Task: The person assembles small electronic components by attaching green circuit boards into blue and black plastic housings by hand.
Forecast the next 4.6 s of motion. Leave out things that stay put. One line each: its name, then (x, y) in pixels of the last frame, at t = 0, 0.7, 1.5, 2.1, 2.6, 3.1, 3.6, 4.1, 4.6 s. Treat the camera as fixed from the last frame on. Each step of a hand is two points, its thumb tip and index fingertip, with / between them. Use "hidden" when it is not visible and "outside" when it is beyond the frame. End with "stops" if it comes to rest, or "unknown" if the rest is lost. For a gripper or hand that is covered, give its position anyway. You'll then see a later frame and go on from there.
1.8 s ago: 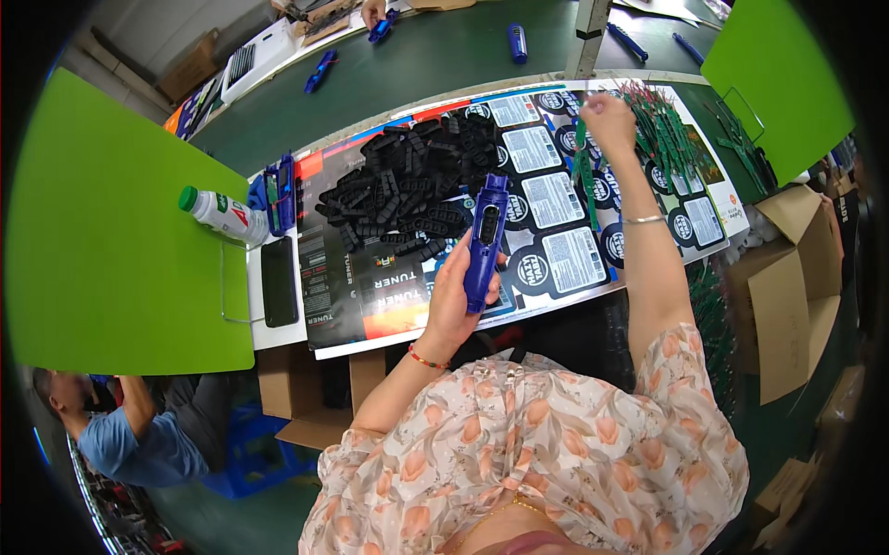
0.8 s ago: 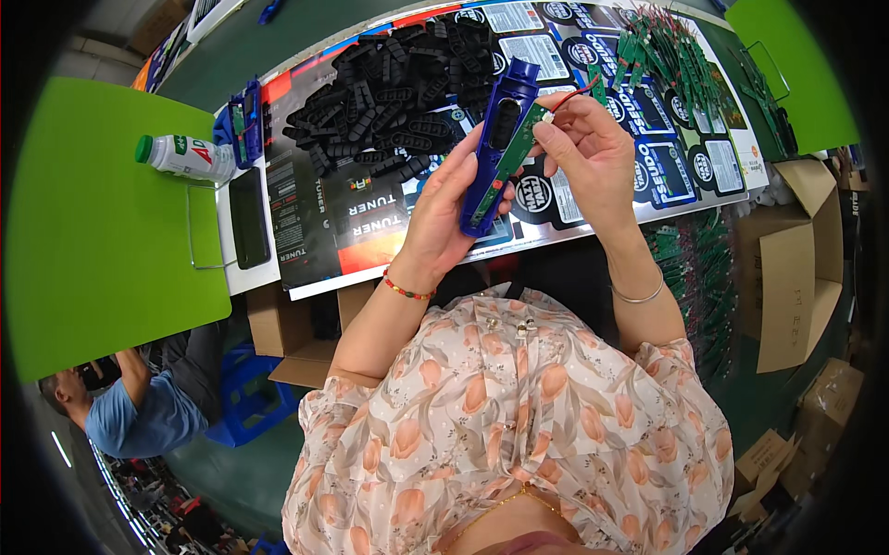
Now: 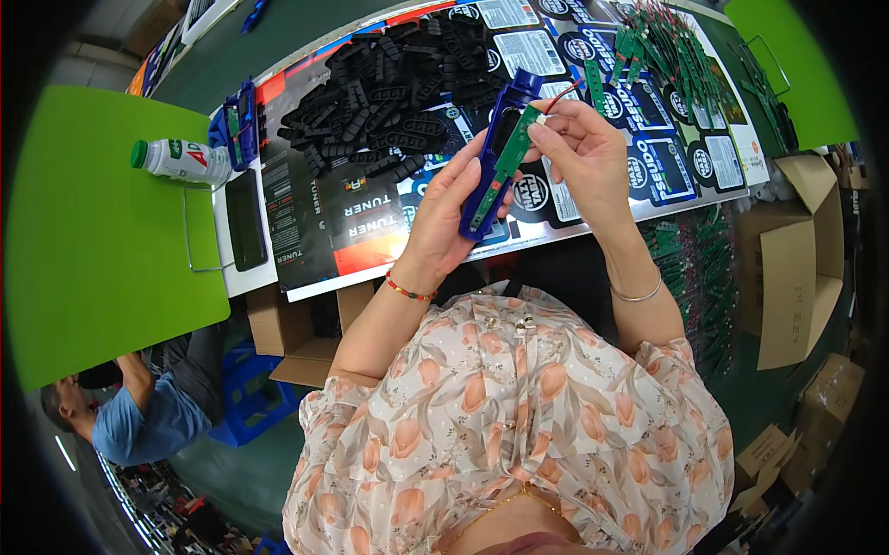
blue plastic housing: (499, 155) (519, 156) (428, 25) outside outside stops
blue plastic housing: outside outside outside outside outside outside (449, 133) (455, 159) (508, 179)
green circuit board with wires: (506, 166) (512, 163) (430, 14) outside outside stops
black oval button insert: hidden hidden hidden hidden hidden hidden hidden (509, 98) (510, 156)
left hand: (474, 157)/(489, 128) (484, 164)/(497, 133) (420, 42)/(414, 20) outside outside outside (415, 142)/(431, 119) (433, 157)/(447, 130) (478, 170)/(486, 139)
right hand: (534, 127)/(530, 104) (528, 129)/(545, 90) (540, 131)/(551, 96) (532, 161)/(529, 150) (533, 161)/(530, 151) (537, 144)/(534, 134) (490, 103)/(492, 95) (511, 111)/(515, 97) (522, 152)/(523, 134)

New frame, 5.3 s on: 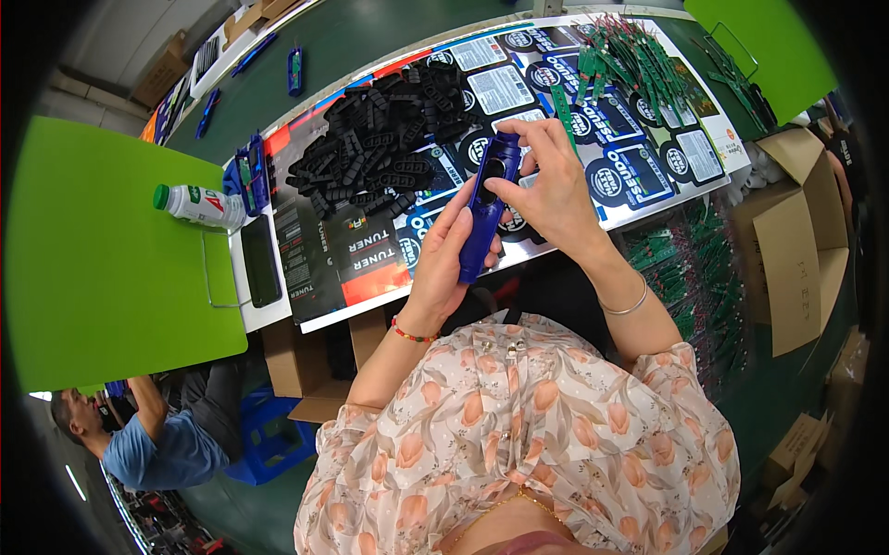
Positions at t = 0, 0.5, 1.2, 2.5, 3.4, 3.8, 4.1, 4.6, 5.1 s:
blue plastic housing: (489, 205) (486, 201) (478, 189) (471, 182) stops
green circuit board with wires: (563, 114) (563, 126) (564, 127) (515, 175) (493, 196) stops
black oval button insert: (490, 180) (485, 181) (481, 172) (481, 159) (491, 164) stops
left hand: (466, 207)/(473, 176) (462, 205)/(468, 176) (457, 196)/(465, 171) (455, 185)/(469, 160) (464, 193)/(475, 166) stops
right hand: (497, 181)/(504, 129) (564, 100)/(572, 95) (544, 104)/(552, 92) (546, 132)/(547, 112) (512, 156)/(515, 143) (513, 158)/(515, 146) (514, 158)/(515, 142) (513, 158)/(519, 142) (499, 180)/(511, 143)

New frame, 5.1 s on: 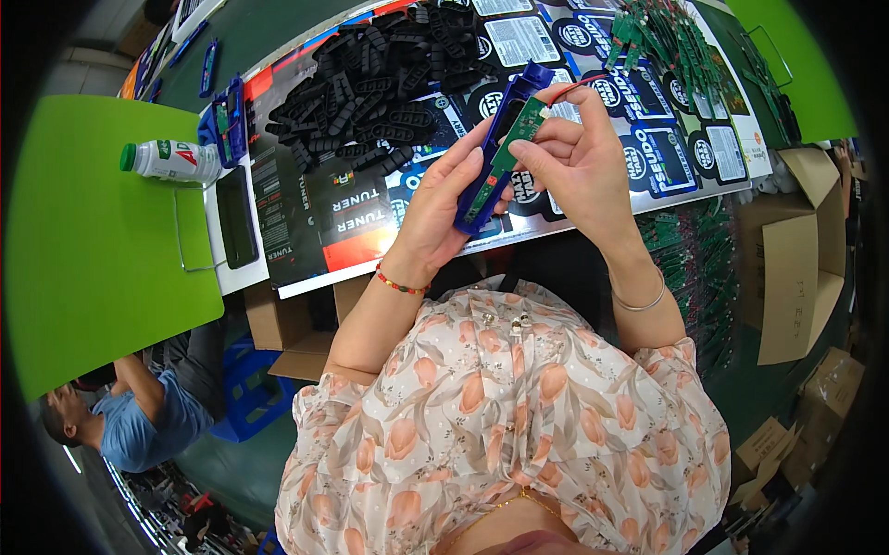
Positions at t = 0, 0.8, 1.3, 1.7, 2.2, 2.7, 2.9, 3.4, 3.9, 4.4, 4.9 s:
blue plastic housing: (499, 147) (491, 146) (496, 154) (494, 159) (485, 148) (486, 149) (489, 148) (490, 146) (479, 92) outside outside
green circuit board with wires: (507, 157) (500, 158) (496, 161) (496, 165) (493, 156) (482, 153) (483, 149) (486, 144) (475, 88) outside outside
left hand: (475, 149)/(490, 120) (470, 149)/(486, 120) (473, 155)/(490, 128) (471, 158)/(491, 133) (463, 148)/(483, 123) (466, 151)/(483, 127) (466, 156)/(479, 130) (479, 167)/(474, 127) (458, 121)/(452, 87) outside outside
right hand: (519, 146)/(537, 105) (517, 145)/(533, 102) (513, 142)/(523, 98) (515, 147)/(525, 106) (505, 144)/(525, 99) (504, 134)/(512, 97) (502, 128)/(513, 93) (498, 128)/(529, 75) (489, 107)/(514, 58) (536, 132)/(535, 112) (511, 82)/(504, 64)

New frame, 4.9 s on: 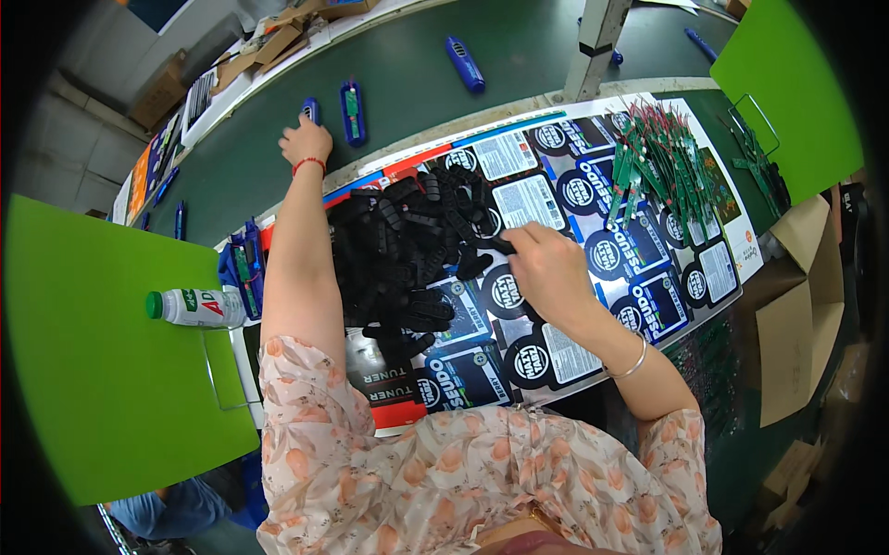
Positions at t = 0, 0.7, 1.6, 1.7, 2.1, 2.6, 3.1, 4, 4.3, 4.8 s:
blue plastic housing: (310, 117) (469, 361) (532, 381) (521, 367) (519, 364) (515, 370) (506, 374) (506, 375) (517, 374) (520, 365)
green circuit board with wires: hidden hidden hidden hidden (620, 191) (597, 235) (569, 393) (513, 400) (514, 391) (515, 356)
black oval button insert: (497, 246) (499, 278) (512, 298) (505, 294) (503, 293) (503, 296) (503, 289) (507, 295) hidden hidden
left hand: (322, 122)/(311, 118) (437, 275)/(457, 245) (481, 320)/(490, 285) (479, 320)/(487, 285) (475, 319)/(484, 285) (475, 322)/(486, 287) (476, 318)/(489, 281) (480, 325)/(490, 286) (490, 330)/(499, 291) (497, 327)/(494, 289)
right hand: (521, 255)/(514, 238) (515, 269)/(514, 247) (514, 301)/(537, 246) (544, 254)/(557, 222) (604, 180)/(610, 174) (588, 204)/(592, 191) (593, 256)/(597, 216) (533, 307)/(533, 277) (529, 309)/(537, 271) (516, 299)/(543, 235)

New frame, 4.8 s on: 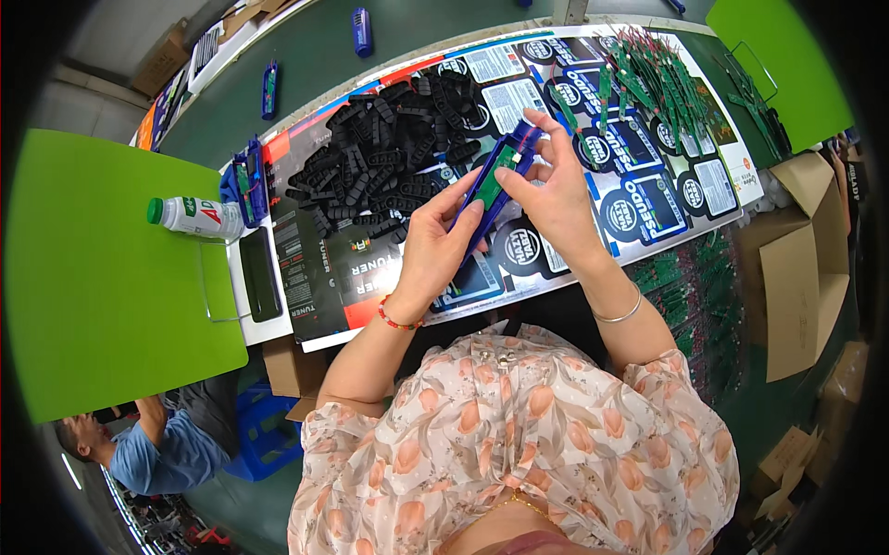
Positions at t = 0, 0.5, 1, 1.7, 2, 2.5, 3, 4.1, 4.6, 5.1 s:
blue plastic housing: (495, 187) (300, 66) (297, 65) (273, 88) stops
blue plastic housing: (363, 31) (363, 31) (363, 31) (396, 60) (483, 177) (504, 204) (509, 206) (487, 193) (481, 196) (490, 189)
green circuit board with wires: (490, 187) (300, 60) (298, 61) (273, 88) stops
green circuit board with wires: (564, 110) (564, 110) (564, 110) (564, 110) (564, 110) (564, 110) (564, 110) (564, 112) (577, 114) (508, 203)
black oval button insert: hidden hidden hidden (539, 130) (522, 151) (517, 186) (516, 182) (493, 171) (487, 173) (498, 166)
left hand: (483, 204)/(480, 172) (290, 70)/(285, 64) (294, 69)/(279, 68) (371, 72)/(378, 52) (451, 177)/(468, 157) (477, 210)/(491, 183) (479, 214)/(493, 187) (458, 208)/(469, 181) (455, 212)/(465, 183) (465, 207)/(477, 178)
right hand: (500, 172)/(525, 115) (540, 188)/(540, 157) (497, 133)/(499, 114) (556, 122)/(550, 116) (536, 142)/(535, 128) (531, 172)/(530, 159) (527, 178)/(547, 131) (558, 109)/(567, 97) (576, 106)/(581, 76) (529, 175)/(529, 142)

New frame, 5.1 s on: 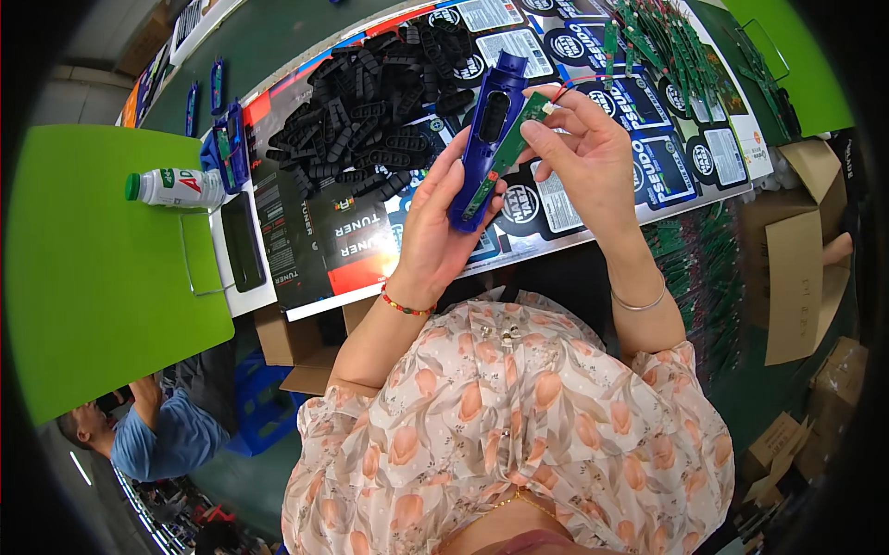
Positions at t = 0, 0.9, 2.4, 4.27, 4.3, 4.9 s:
blue plastic housing: (485, 142) (491, 140) (307, 3) (273, 21) stops
blue plastic housing: outside outside outside (497, 170) stops
green circuit board with wires: (504, 154) (498, 151) (307, 1) (273, 21) stops
left hand: (457, 160)/(470, 130) (466, 159)/(476, 126) (303, 14)/(297, 13) (474, 168)/(484, 138) (473, 169)/(484, 138) (477, 174)/(481, 135)
right hand: (528, 125)/(528, 89) (518, 122)/(520, 86) (540, 148)/(535, 128) (511, 147)/(512, 124) (510, 149)/(513, 125) (518, 132)/(529, 77)

